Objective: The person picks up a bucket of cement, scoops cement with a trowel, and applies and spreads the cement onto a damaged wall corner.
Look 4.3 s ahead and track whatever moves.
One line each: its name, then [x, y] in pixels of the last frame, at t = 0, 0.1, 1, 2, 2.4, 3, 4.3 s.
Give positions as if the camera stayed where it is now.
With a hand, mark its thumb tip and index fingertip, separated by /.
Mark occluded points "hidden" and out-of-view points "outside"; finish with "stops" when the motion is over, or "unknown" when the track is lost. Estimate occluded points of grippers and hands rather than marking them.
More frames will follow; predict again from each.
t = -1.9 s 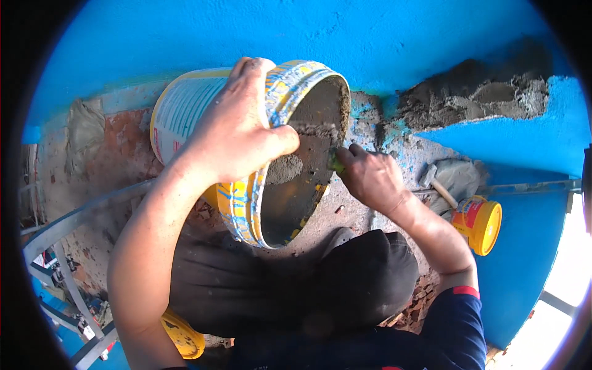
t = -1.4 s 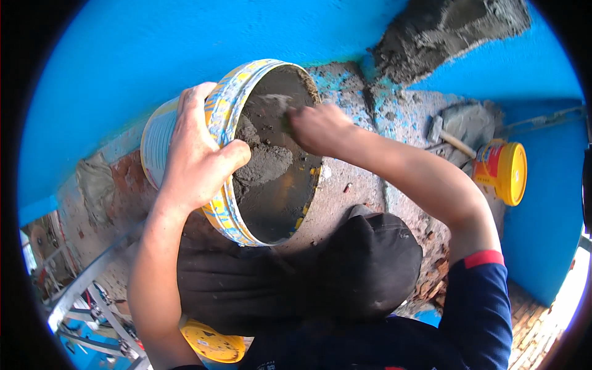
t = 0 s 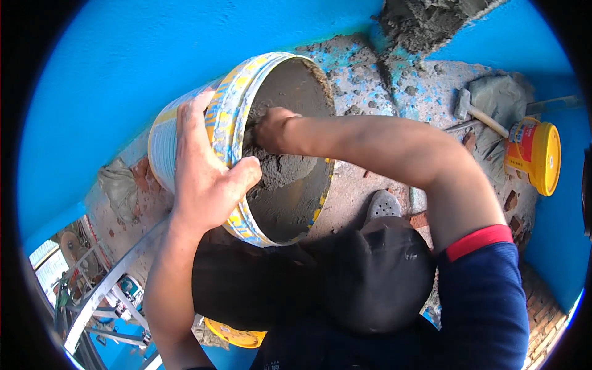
large white and yellow cement bucket: [245, 148] [240, 149] [227, 150] [244, 145] [260, 135] [259, 137] [192, 157]
trowel with green handle: [253, 134] [261, 142] [329, 173] [366, 133] [433, 83] [464, 35] [470, 39]
left hand: [248, 162]/[218, 92] [246, 164]/[213, 95] [256, 170]/[212, 99] [228, 175]/[201, 104] [211, 173]/[186, 104] [219, 176]/[188, 102] [217, 169]/[183, 103]
right hand: [274, 146]/[273, 141] [291, 153]/[290, 149] [363, 183]/[368, 180] [393, 143]/[395, 126] [443, 107]/[455, 103] [489, 82]/[492, 78] [476, 90]/[483, 86]

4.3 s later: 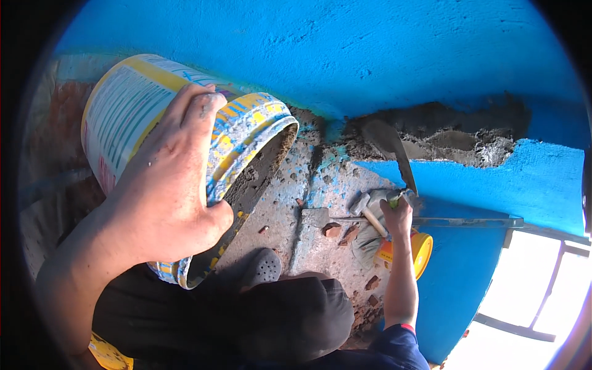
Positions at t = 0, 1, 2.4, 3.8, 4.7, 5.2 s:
large white and yellow cement bucket: [185, 162] [185, 157] [166, 160] stops
trowel with green handle: [401, 166] [397, 179] [401, 175] [375, 170] [384, 165] [392, 178]
left hand: [202, 191]/[221, 99] [204, 186]/[226, 98] [197, 193]/[219, 94] [195, 191]/[220, 95] [191, 188]/[219, 91] [188, 192]/[215, 92]
right hand: [385, 201]/[391, 200] [382, 214]/[393, 214] [375, 206]/[383, 207] [329, 178]/[334, 184] [345, 176]/[345, 181] [353, 208]/[361, 206]

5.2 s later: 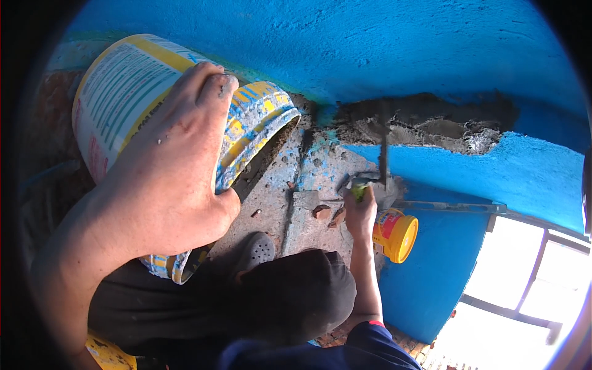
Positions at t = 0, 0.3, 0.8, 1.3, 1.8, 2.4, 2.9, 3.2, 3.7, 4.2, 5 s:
large white and yellow cement bucket: [181, 146] [183, 148] [186, 148] [188, 146] [191, 147] [179, 144] [187, 150] [183, 150] [181, 149] [197, 157] [193, 157]
trowel with green handle: [382, 161] [382, 159] [395, 169] [400, 176] [395, 166] [447, 181] [355, 141] [363, 143] [386, 172] [373, 150] [450, 167]
left hand: [200, 178]/[229, 78] [205, 178]/[236, 80] [208, 175]/[237, 80] [210, 176]/[241, 81] [215, 171]/[226, 82] [204, 171]/[233, 74] [195, 167]/[208, 70] [190, 167]/[217, 66] [187, 166]/[214, 63] [183, 168]/[214, 70] [180, 164]/[207, 69]
right hand: [345, 189]/[352, 187] [354, 187]/[362, 187] [372, 202]/[379, 203] [381, 211]/[386, 209] [384, 205]/[385, 201] [404, 210]/[404, 208] [307, 153]/[316, 158] [314, 145]/[317, 154] [338, 191]/[342, 190] [333, 161]/[329, 170] [405, 174]/[397, 182]

